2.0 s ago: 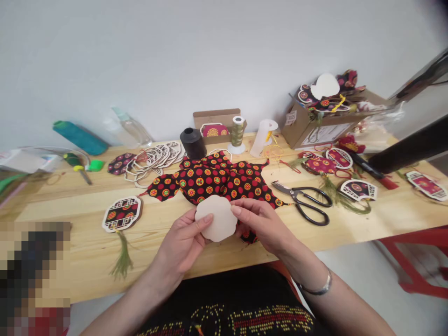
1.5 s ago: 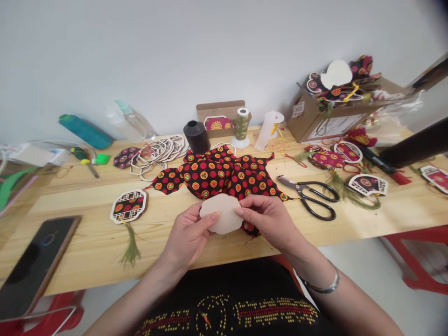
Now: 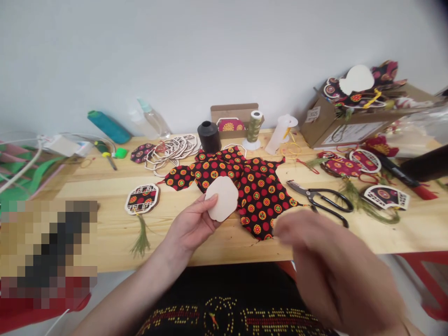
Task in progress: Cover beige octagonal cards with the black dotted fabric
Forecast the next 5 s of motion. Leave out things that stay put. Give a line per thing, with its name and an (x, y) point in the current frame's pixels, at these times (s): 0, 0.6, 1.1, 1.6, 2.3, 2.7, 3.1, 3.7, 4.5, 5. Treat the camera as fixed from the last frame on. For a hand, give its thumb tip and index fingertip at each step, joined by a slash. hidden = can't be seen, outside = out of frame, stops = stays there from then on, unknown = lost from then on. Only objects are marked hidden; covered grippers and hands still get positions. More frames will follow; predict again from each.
beige octagonal card: (222, 199) (234, 213) (235, 215) (239, 217) (239, 219) (239, 219) (239, 220) (240, 222) (220, 201) (232, 215)
left hand: (218, 196)/(219, 181) (233, 212)/(237, 200) (234, 215)/(237, 203) (238, 216)/(245, 203) (239, 219)/(246, 207) (239, 219)/(243, 208) (240, 218)/(243, 210) (241, 224)/(243, 208) (221, 202)/(221, 183) (231, 217)/(232, 200)
right hand: (284, 227)/(271, 226) (250, 210)/(244, 203) (250, 211)/(247, 215) (252, 210)/(248, 208) (252, 211)/(252, 217) (252, 210)/(250, 216) (253, 210)/(251, 216) (254, 210)/(253, 219) (326, 201)/(320, 194) (334, 211)/(327, 198)

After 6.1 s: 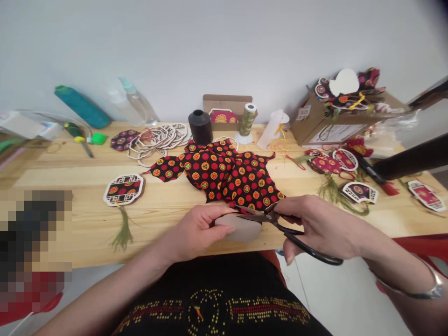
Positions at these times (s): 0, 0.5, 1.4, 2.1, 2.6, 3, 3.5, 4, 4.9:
beige octagonal card: (238, 227) (238, 228) (238, 228) (239, 229) (239, 229) (236, 226) (228, 214) (235, 222) (236, 224)
black scissors: (287, 228) (290, 227) (288, 228) (284, 231) (283, 228) (294, 202) (307, 196) (284, 222) (286, 224)
left hand: (234, 228)/(245, 220) (235, 230)/(246, 224) (233, 230)/(243, 229) (236, 232)/(246, 230) (236, 232)/(245, 234) (234, 227)/(241, 217) (230, 217)/(235, 205) (234, 224)/(245, 212) (232, 226)/(246, 214)
right hand: (279, 255)/(283, 236) (282, 241)/(294, 245) (285, 242)/(295, 248) (274, 256)/(293, 240) (276, 248)/(296, 240) (281, 205)/(297, 212) (294, 204)/(302, 195) (280, 235)/(289, 230) (285, 237)/(290, 238)

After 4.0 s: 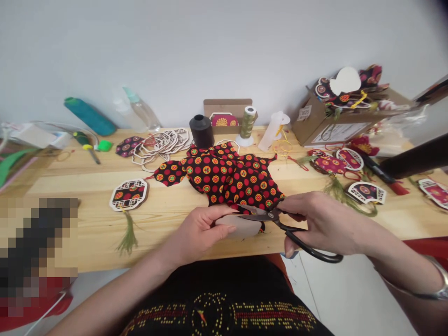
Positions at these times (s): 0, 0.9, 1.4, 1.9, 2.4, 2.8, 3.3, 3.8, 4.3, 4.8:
beige octagonal card: (238, 226) (239, 228) (240, 228) (240, 230) (241, 231) (230, 222) (221, 208) (225, 213) stops
black scissors: (287, 225) (290, 227) (289, 227) (289, 229) (286, 229) (303, 194) (306, 192) (310, 193) stops
left hand: (236, 228)/(247, 215) (235, 229)/(248, 217) (236, 229)/(246, 223) (237, 231)/(246, 228) (237, 232)/(249, 227) (231, 221)/(234, 208) (219, 208)/(219, 192) (225, 214)/(226, 200) (223, 216)/(223, 202) (223, 219)/(220, 203)
right hand: (284, 238)/(292, 234) (289, 240)/(294, 241) (288, 241)/(289, 239) (284, 255)/(298, 243) (287, 239)/(296, 243) (293, 197)/(310, 203) (309, 191)/(305, 190) (228, 216)/(229, 210) (233, 207)/(232, 210) (234, 206)/(231, 213)

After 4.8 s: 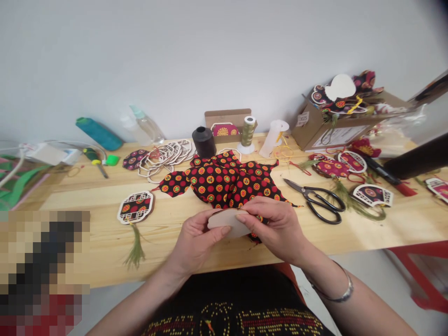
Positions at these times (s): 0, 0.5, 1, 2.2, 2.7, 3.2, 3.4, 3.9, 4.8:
beige octagonal card: (230, 223) (241, 234) (235, 236) (232, 226) (225, 218) (223, 217) (227, 224) (226, 229) (232, 228)
left hand: (229, 229)/(225, 213) (242, 245)/(235, 236) (246, 245)/(258, 248) (235, 227)/(237, 214) (229, 219)/(227, 200) (228, 217)/(228, 202) (228, 229)/(232, 217) (227, 233)/(236, 221) (233, 234)/(238, 220)
right hand: (240, 216)/(237, 223) (239, 230)/(246, 243) (238, 233)/(251, 249) (263, 195)/(256, 208) (244, 235)/(242, 226) (242, 225)/(241, 214) (240, 230)/(236, 213) (246, 230)/(234, 225) (250, 218)/(245, 224)

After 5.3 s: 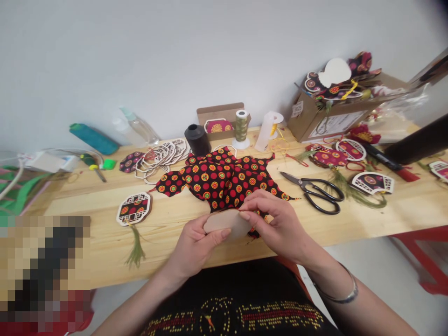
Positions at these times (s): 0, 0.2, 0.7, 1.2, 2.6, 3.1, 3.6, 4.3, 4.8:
beige octagonal card: (227, 224) (228, 227) (229, 226) (224, 221) (225, 224) (217, 210) (218, 211) (217, 210) (226, 220)
left hand: (228, 230)/(232, 217) (230, 233)/(235, 221) (232, 230)/(235, 216) (228, 222)/(230, 206) (231, 231)/(233, 215) (222, 212)/(220, 192) (223, 211)/(219, 189) (221, 210)/(218, 189) (232, 222)/(234, 207)
right hand: (242, 214)/(237, 216) (237, 219)/(231, 216) (235, 213)/(236, 220) (237, 215)/(238, 215) (239, 220)/(246, 226) (249, 202)/(240, 209) (235, 216)/(237, 209) (238, 209)/(236, 212) (230, 219)/(225, 207)

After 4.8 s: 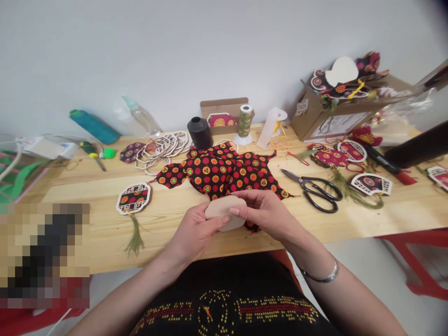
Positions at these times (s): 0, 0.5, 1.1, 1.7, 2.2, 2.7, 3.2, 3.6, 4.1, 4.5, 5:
beige octagonal card: (226, 213) (228, 214) (231, 213) (232, 212) (234, 213) (235, 213) (237, 209) (240, 209) (234, 221) (233, 224) (232, 220)
left hand: (232, 215)/(234, 201) (232, 218)/(236, 202) (233, 218)/(242, 203) (228, 216)/(234, 208) (226, 215)/(233, 209) (227, 213)/(231, 209) (226, 216)/(230, 202) (234, 221)/(235, 197) (235, 231)/(247, 218) (234, 235)/(242, 236) (239, 228)/(253, 229)
right hand: (230, 211)/(225, 200) (232, 212)/(230, 215) (236, 212)/(232, 213) (239, 214)/(234, 209) (240, 214)/(234, 209) (238, 214)/(233, 215) (242, 209)/(239, 210) (245, 208)/(242, 211) (237, 221)/(231, 225) (236, 226)/(227, 231) (234, 222)/(226, 229)

